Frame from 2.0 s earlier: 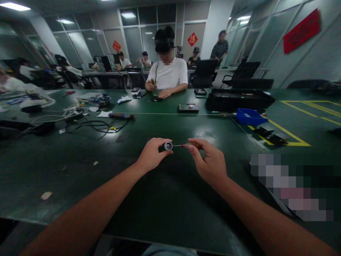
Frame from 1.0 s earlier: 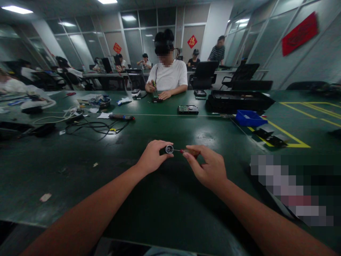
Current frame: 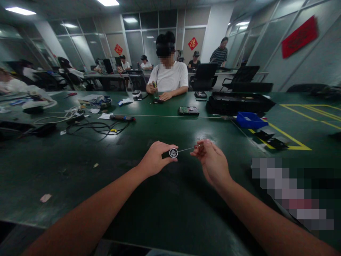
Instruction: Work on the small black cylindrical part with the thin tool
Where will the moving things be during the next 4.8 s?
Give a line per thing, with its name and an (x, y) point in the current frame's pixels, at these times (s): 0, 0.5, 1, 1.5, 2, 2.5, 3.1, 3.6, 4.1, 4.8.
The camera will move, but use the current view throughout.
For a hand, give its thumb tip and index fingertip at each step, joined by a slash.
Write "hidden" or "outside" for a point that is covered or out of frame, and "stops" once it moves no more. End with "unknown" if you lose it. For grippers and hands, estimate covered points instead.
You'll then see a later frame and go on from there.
black cylindrical flashlight body with silver rim: (170, 154) (170, 154) (169, 156) (169, 157) (169, 158) (169, 154) (167, 152) (168, 152) (169, 153) (171, 161)
thin screwdriver with red and gold handle: (193, 148) (192, 149) (190, 152) (190, 153) (189, 154) (199, 149) (196, 161) (185, 164) (189, 159) (187, 156)
small round insert: (174, 153) (173, 153) (173, 155) (173, 157) (173, 158) (178, 161) stops
left hand: (177, 159)/(179, 149) (176, 159)/(177, 148) (173, 160)/(178, 150) (172, 161)/(177, 152) (173, 162)/(178, 152) (173, 159)/(176, 150) (173, 156)/(174, 147) (174, 156)/(175, 146) (174, 158)/(177, 149) (179, 167)/(181, 159)
right hand: (205, 138)/(198, 143) (203, 142)/(196, 144) (193, 148)/(191, 148) (192, 149)/(191, 151) (190, 150)/(189, 152) (192, 147)/(192, 150) (176, 162)/(176, 159) (183, 165)/(180, 167) (181, 159)/(177, 158) (179, 159)/(180, 155)

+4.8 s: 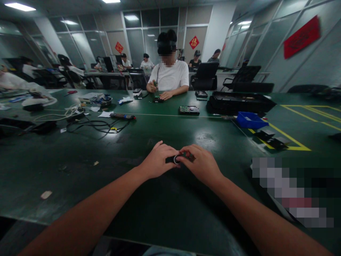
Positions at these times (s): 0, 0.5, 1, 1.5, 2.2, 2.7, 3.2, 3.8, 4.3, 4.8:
black cylindrical flashlight body with silver rim: (172, 159) (172, 160) (169, 151) (166, 148) (167, 149) (168, 149) stops
thin screwdriver with red and gold handle: (188, 154) (188, 154) (196, 146) (189, 150) (189, 147) (190, 147) (190, 155) (190, 148) (191, 147) (190, 155)
small round insert: (177, 159) (177, 160) (172, 150) (170, 148) (170, 148) (171, 149) (172, 151) stops
left hand: (179, 166)/(181, 158) (179, 166)/(182, 158) (175, 156)/(177, 146) (172, 153)/(173, 143) (173, 154)/(174, 143) (174, 155)/(175, 144) (175, 157)/(177, 146) stops
right hand: (179, 157)/(180, 154) (180, 159)/(180, 155) (194, 146)/(188, 144) (193, 149)/(190, 142) (194, 146)/(190, 144) (196, 143)/(192, 144) (185, 152)/(193, 160) (194, 147)/(190, 144) (199, 142)/(194, 143) (185, 152)/(194, 161)

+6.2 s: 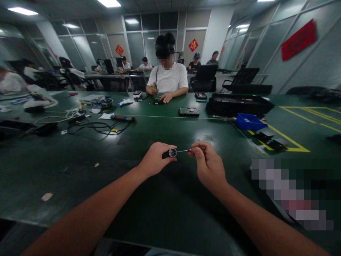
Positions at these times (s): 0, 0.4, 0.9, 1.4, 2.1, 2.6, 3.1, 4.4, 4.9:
right hand: (196, 147)/(192, 146) (188, 155)/(186, 152) (200, 141)/(195, 144) (195, 146)/(192, 146) (190, 155)/(186, 156) (204, 139)/(198, 143) (191, 149)/(191, 151) (199, 144)/(195, 146) (196, 147)/(192, 148)

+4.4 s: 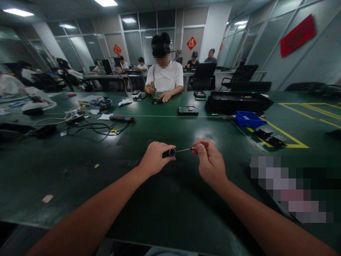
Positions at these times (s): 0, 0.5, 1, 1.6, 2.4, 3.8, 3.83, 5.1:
black cylindrical flashlight body with silver rim: (169, 153) (170, 154) (170, 155) (166, 148) (169, 152) (172, 159) (172, 160) (168, 151)
thin screwdriver with red and gold handle: (192, 149) (191, 151) (191, 151) (190, 150) (187, 160) (189, 156) (189, 156) (188, 151)
small round insert: (173, 152) (174, 154) (176, 158) (175, 164) (176, 158) (177, 159) (177, 160) (171, 150)
left hand: (174, 159)/(176, 147) (175, 160)/(177, 149) (174, 161)/(177, 151) (172, 151)/(171, 141) (174, 155)/(175, 148) (177, 164)/(182, 155) (177, 164)/(182, 155) (175, 156)/(175, 145)
right hand: (198, 144)/(194, 145) (196, 146)/(191, 148) (193, 147)/(190, 149) (186, 151)/(184, 154) (177, 159)/(176, 159) (178, 159)/(181, 156) (178, 159)/(181, 156) (190, 151)/(186, 147)

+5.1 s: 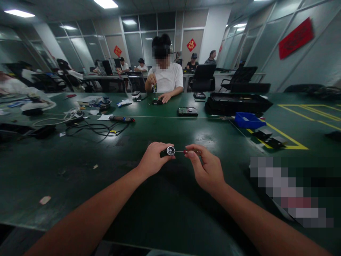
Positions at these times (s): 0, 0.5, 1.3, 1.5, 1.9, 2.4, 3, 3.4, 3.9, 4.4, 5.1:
thin screwdriver with red and gold handle: (187, 151) (187, 153) (187, 154) (188, 154) (192, 149) (190, 150) (187, 152) (192, 148) (190, 148) (189, 152) (193, 148)
right hand: (190, 151)/(185, 147) (188, 155)/(183, 151) (190, 153)/(184, 148) (189, 153)/(184, 150) (203, 138)/(198, 143) (196, 147)/(192, 146) (191, 153)/(187, 151) (200, 139)/(195, 144) (197, 141)/(193, 144) (187, 150)/(191, 155) (202, 139)/(198, 144)

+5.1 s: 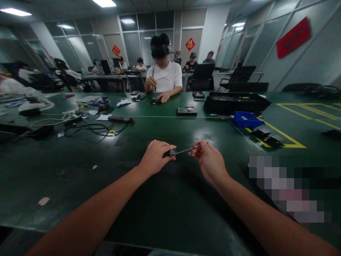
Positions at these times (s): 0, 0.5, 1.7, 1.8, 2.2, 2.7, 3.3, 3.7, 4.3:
black cylindrical flashlight body with silver rim: (169, 153) (169, 154) (167, 152) (167, 153) (167, 153) (170, 155) (172, 163) (170, 155) (166, 150)
thin screwdriver with red and gold handle: (192, 148) (190, 148) (189, 159) (186, 162) (185, 165) (189, 159) (188, 158) (191, 149) (187, 150)
small round insert: (173, 152) (173, 153) (180, 164) (180, 163) (179, 161) (178, 157) (177, 163) (173, 154) (168, 150)
left hand: (175, 158)/(176, 148) (175, 160)/(176, 149) (172, 157)/(173, 147) (172, 157)/(173, 147) (173, 157)/(174, 148) (177, 160)/(177, 151) (178, 167)/(182, 158) (176, 160)/(178, 151) (172, 154)/(172, 145)
right hand: (201, 138)/(196, 143) (196, 144)/(192, 145) (182, 160)/(184, 163) (180, 164)/(181, 164) (181, 170)/(181, 169) (180, 158)/(179, 158) (178, 161)/(181, 159) (188, 151)/(182, 143) (192, 150)/(189, 144)

